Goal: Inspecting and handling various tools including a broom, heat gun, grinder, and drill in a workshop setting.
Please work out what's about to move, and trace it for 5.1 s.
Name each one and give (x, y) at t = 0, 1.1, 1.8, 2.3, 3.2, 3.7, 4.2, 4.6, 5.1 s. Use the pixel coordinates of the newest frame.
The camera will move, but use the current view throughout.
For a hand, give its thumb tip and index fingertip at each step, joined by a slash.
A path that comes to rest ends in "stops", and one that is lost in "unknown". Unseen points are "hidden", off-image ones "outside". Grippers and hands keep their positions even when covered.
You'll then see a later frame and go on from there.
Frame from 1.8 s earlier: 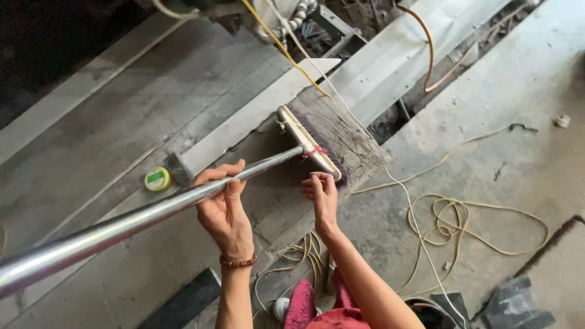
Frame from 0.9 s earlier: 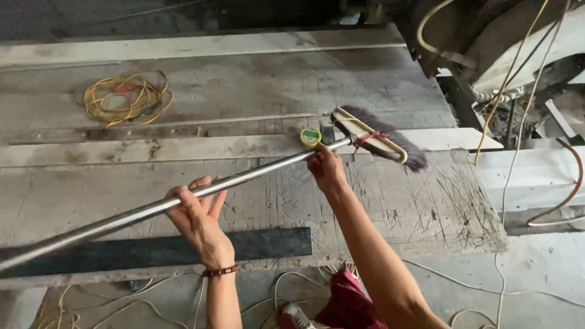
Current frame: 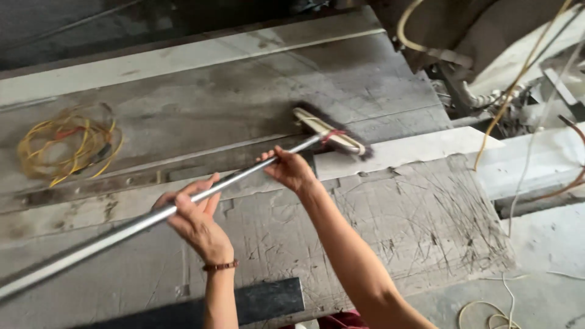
broom with metal handle and purple bristles: (242, 174) (235, 144) (288, 125) (305, 124) (334, 128) (319, 169) (268, 230) (193, 269) (108, 300)
left hand: (179, 197)/(178, 191) (156, 215)/(166, 207) (187, 197)/(202, 199) (237, 178)/(245, 177) (252, 167)/(261, 181) (236, 213)/(246, 226) (188, 303)/(205, 312) outside outside
right hand: (280, 148)/(276, 150) (232, 141)/(227, 150) (284, 123)/(281, 130) (304, 121)/(301, 128) (338, 121)/(333, 125) (327, 154)/(323, 159) (286, 191)/(280, 201) (208, 224)/(203, 235) (116, 280)/(117, 292)

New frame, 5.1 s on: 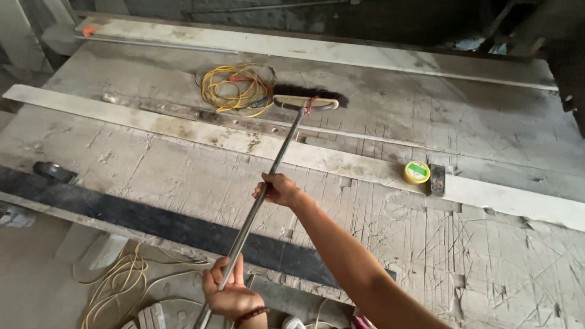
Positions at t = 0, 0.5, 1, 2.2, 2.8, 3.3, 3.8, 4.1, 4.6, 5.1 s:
broom with metal handle and purple bristles: (271, 175) (338, 165) (341, 148) (460, 189) (393, 252) (389, 268) (351, 264) (354, 266) (362, 256) (411, 238)
left hand: (202, 275)/(219, 280) (259, 211)/(272, 213) (269, 193)/(284, 205) (367, 186)/(372, 202) (275, 220)/(275, 239) (276, 223)/(280, 240) (272, 244)/(278, 265) (263, 242)/(267, 262) (253, 245)/(256, 265) (336, 232)/(346, 245)
right hand: (264, 172)/(262, 180) (336, 156)/(332, 162) (333, 146)/(330, 150) (464, 179)/(459, 181) (447, 243)/(437, 245) (454, 271)/(444, 273) (413, 249)/(400, 254) (409, 253)/(400, 258) (408, 239)/(398, 243) (460, 217)/(449, 222)

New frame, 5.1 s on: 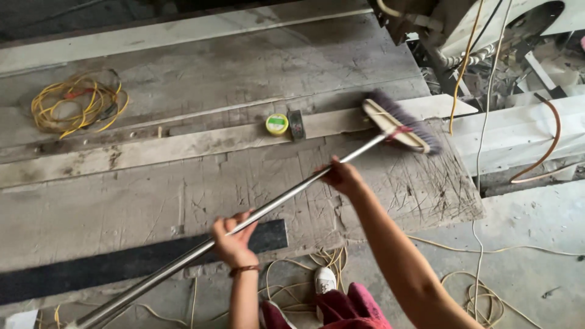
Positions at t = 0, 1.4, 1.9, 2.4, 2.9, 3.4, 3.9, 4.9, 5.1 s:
broom with metal handle and purple bristles: (294, 191) (318, 190) (223, 246) outside outside outside outside (305, 219) (340, 210)
left hand: (218, 218)/(231, 225) (269, 186)/(278, 199) (124, 264)/(136, 277) outside outside unknown
right hand: (334, 155)/(327, 163) (378, 163)/(373, 166) (317, 194)/(309, 200) (180, 278)/(172, 289) outside outside outside (360, 226)/(349, 228) (382, 221)/(368, 223)

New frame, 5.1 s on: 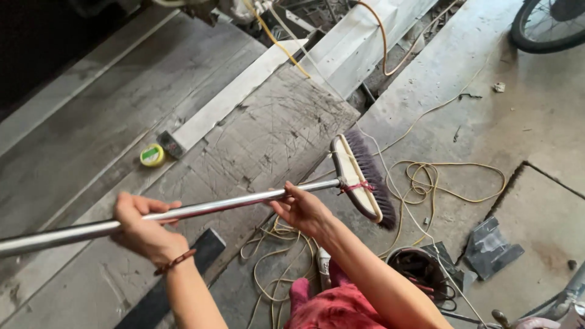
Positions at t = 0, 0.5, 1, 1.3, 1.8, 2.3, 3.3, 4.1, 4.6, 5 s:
broom with metal handle and purple bristles: (233, 202) (277, 146) (312, 75) (346, 41) (398, 11) (425, 2) outside outside outside outside
left hand: (120, 195)/(140, 216) (160, 135)/(180, 155) (257, 22)/(266, 48) outside outside outside outside outside outside outside
right hand: (288, 182)/(278, 193) (323, 135)/(319, 141) (373, 83)/(367, 89) (407, 61)/(401, 65) (438, 47)/(431, 49) (454, 52)/(450, 52) outside/(429, 3) (424, 18)/(421, 21) outside/(411, 3) outside

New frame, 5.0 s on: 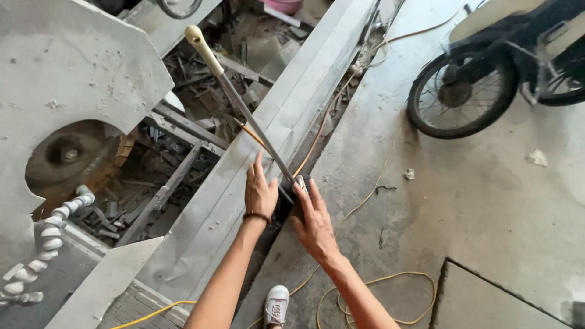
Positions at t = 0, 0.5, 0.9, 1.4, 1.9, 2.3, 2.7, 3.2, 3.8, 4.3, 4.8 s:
left hand: (275, 180)/(259, 152) (318, 324)/(301, 288) outside outside unknown
right hand: (296, 221)/(301, 185) outside/(329, 302) outside outside unknown

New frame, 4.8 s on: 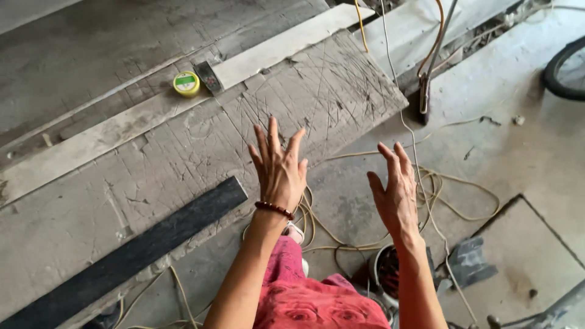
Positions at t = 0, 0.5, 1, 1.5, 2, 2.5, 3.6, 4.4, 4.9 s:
left hand: (302, 162)/(298, 129) (300, 189)/(299, 159) (375, 213)/(388, 184) (463, 274)/(497, 256) (518, 302)/(567, 296) outside unknown
right hand: (369, 176)/(381, 145) (373, 196)/(388, 168) (426, 241)/(459, 220) (503, 328)/outside outside outside unknown

